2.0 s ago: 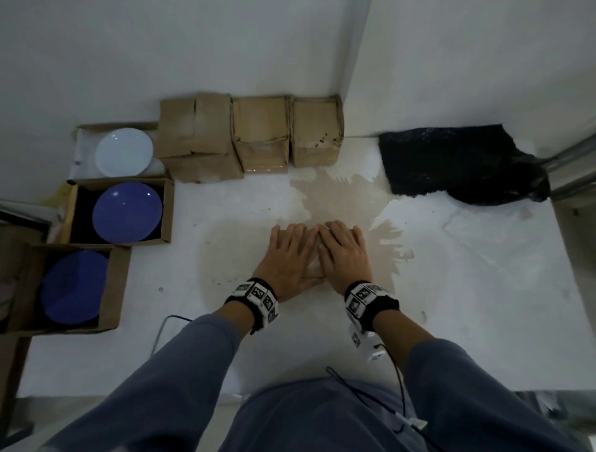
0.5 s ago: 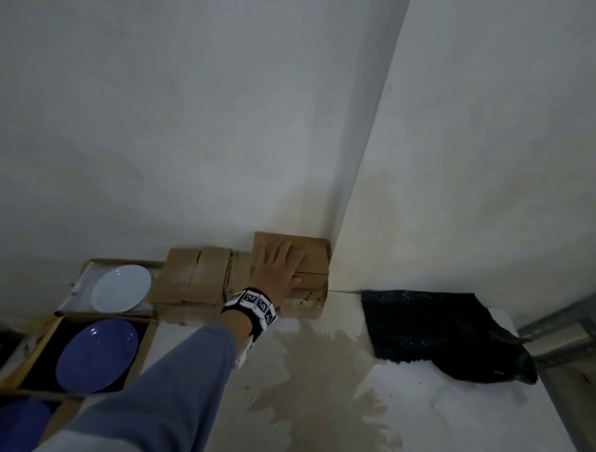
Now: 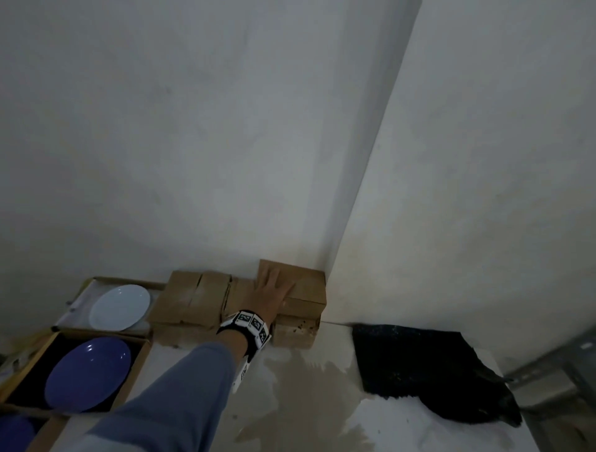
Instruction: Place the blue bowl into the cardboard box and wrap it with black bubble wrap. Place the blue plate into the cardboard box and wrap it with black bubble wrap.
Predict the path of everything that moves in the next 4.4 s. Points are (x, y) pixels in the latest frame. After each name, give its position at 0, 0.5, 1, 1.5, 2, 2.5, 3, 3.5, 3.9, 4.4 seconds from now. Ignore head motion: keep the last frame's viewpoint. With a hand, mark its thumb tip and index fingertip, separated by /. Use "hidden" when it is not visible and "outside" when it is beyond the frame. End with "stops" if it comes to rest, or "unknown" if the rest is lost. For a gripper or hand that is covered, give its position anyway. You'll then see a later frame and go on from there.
open Malkist cardboard box: (26, 432) (26, 432) (26, 432) (113, 440) (206, 448) outside outside (298, 450) (254, 434) (243, 422)
blue plate: (13, 434) (13, 434) (13, 434) (108, 440) (206, 447) outside outside outside outside hidden
black bubble wrap sheet: (410, 360) (410, 360) (410, 360) (410, 360) (410, 360) (410, 360) (410, 360) (402, 377) (331, 421) outside

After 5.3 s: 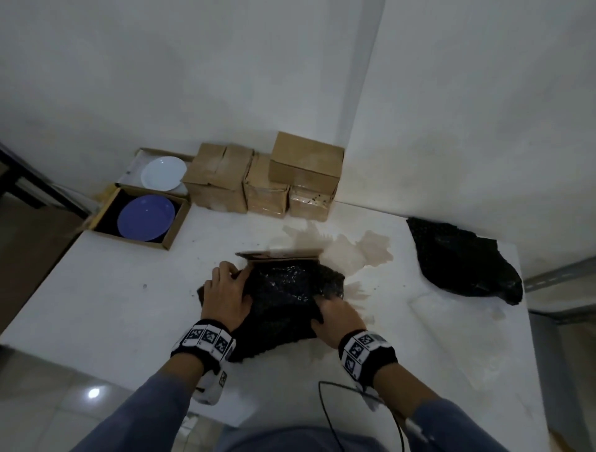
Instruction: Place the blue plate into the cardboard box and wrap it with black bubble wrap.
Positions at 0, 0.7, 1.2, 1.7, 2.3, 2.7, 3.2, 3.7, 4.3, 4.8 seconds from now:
open Malkist cardboard box: (279, 266) (288, 264) (288, 264) (288, 273) (288, 282) stops
black bubble wrap sheet: (277, 306) (282, 303) (292, 305) (291, 299) (291, 308) (290, 307) (288, 306) (289, 306) (292, 308) (291, 314)
left hand: (245, 303)/(249, 268) (230, 282)/(215, 271) (248, 284)/(251, 276) (262, 312)/(277, 265) (275, 307)/(283, 268) (264, 306)/(280, 265) (265, 304)/(274, 267) (262, 308)/(279, 267) (263, 302)/(284, 270) (264, 307)/(287, 275)
right hand: (314, 317)/(315, 302) (335, 278)/(332, 275) (337, 301)/(340, 292) (306, 321)/(308, 272) (304, 318)/(302, 274) (299, 320)/(298, 275) (298, 318)/(299, 274) (298, 306)/(303, 267) (302, 307)/(306, 275) (304, 302)/(304, 275)

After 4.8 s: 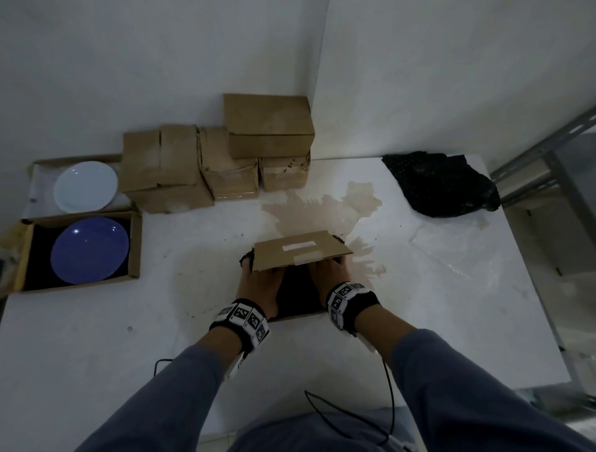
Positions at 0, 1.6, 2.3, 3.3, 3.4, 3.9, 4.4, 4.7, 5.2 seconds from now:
open Malkist cardboard box: (298, 265) (296, 265) (293, 234) (271, 258) (270, 260) (272, 275) stops
black bubble wrap sheet: (296, 289) (305, 289) (324, 259) (313, 270) (315, 270) (315, 279) stops
left hand: (279, 299)/(289, 257) (284, 282)/(284, 274) (290, 246)/(305, 226) (279, 285)/(281, 250) (276, 286)/(280, 253) (284, 306)/(294, 256) (289, 307)/(299, 253) (294, 301)/(298, 251) (287, 303)/(295, 257)
right hand: (316, 277)/(305, 250) (302, 277)/(310, 256) (306, 294)/(300, 281) (333, 288)/(333, 273) (334, 290)/(332, 273) (333, 297)/(334, 269) (321, 296)/(333, 260) (319, 287)/(333, 262) (324, 283)/(333, 270)

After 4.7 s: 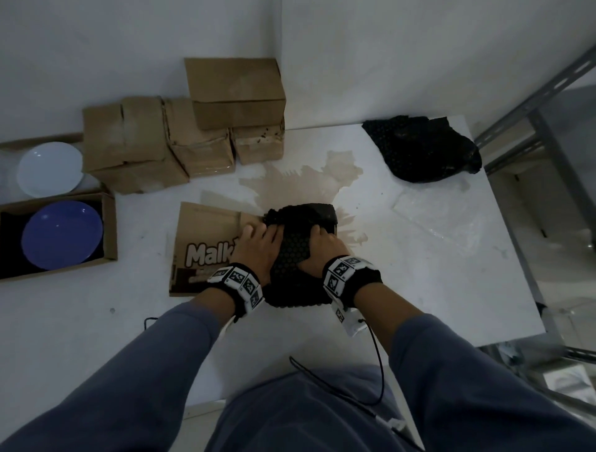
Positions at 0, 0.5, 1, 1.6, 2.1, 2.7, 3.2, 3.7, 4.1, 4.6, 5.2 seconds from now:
open Malkist cardboard box: (250, 253) (249, 253) (252, 256) (254, 256) (255, 257) (256, 258) (257, 256) (255, 260) stops
left hand: (275, 274)/(277, 224) (269, 276)/(275, 230) (273, 269)/(279, 228) (270, 271)/(283, 228) (282, 262)/(284, 223) (277, 270)/(283, 224) (280, 256)/(284, 221) (282, 264)/(284, 222) stops

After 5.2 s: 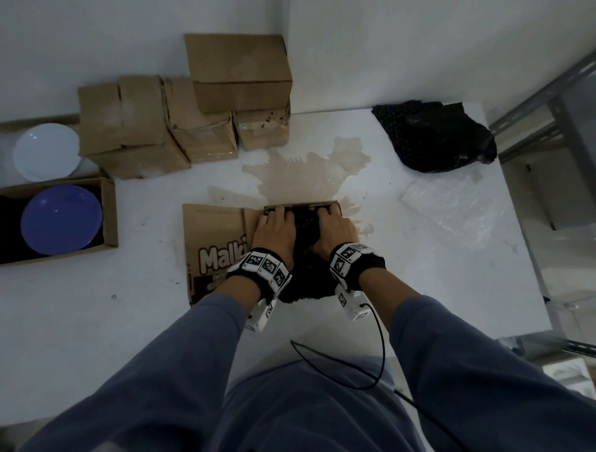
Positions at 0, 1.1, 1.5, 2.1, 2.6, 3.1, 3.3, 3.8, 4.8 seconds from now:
open Malkist cardboard box: (261, 252) (259, 255) (266, 248) (278, 247) (266, 245) (266, 234) (261, 238) (283, 237) (300, 238)
black bubble wrap sheet: (304, 254) (302, 256) (306, 255) (306, 257) (296, 267) (281, 261) (270, 256) (261, 249) (268, 244)
left hand: (287, 259)/(288, 217) (290, 245)/(291, 219) (290, 247)/(288, 218) (297, 262)/(288, 220) (280, 262)/(299, 222) (252, 265)/(270, 250) (271, 274)/(277, 255) (214, 294)/(236, 291) (260, 257)/(249, 223)
right hand: (310, 247)/(320, 219) (304, 245)/(321, 221) (310, 245)/(321, 228) (305, 247)/(317, 236) (315, 252)/(321, 253) (327, 266)/(338, 264) (309, 267)/(312, 257) (291, 288)/(297, 283) (272, 249)/(282, 225)

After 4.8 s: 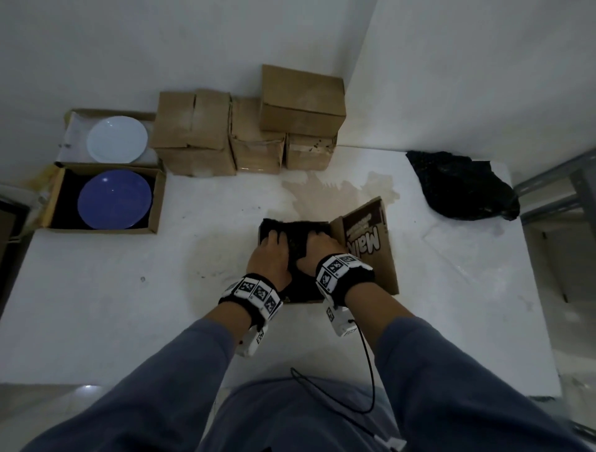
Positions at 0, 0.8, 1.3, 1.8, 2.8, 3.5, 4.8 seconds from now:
open Malkist cardboard box: (326, 255) (331, 257) (332, 263) (339, 268) (347, 274) (348, 272) (338, 273)
black bubble wrap sheet: (295, 256) (295, 260) (297, 263) (299, 266) (304, 274) (305, 279) (309, 281)
left hand: (286, 266)/(282, 234) (279, 261)/(278, 235) (284, 259)/(280, 239) (285, 262)/(285, 242) (291, 268)/(291, 245) (293, 284)/(297, 242) (305, 298)/(300, 251)
right hand: (299, 261)/(311, 241) (295, 259)/(310, 236) (300, 257)/(313, 242) (301, 261)/(313, 249) (311, 267)/(316, 241) (308, 264)/(316, 250) (321, 277)/(318, 251)

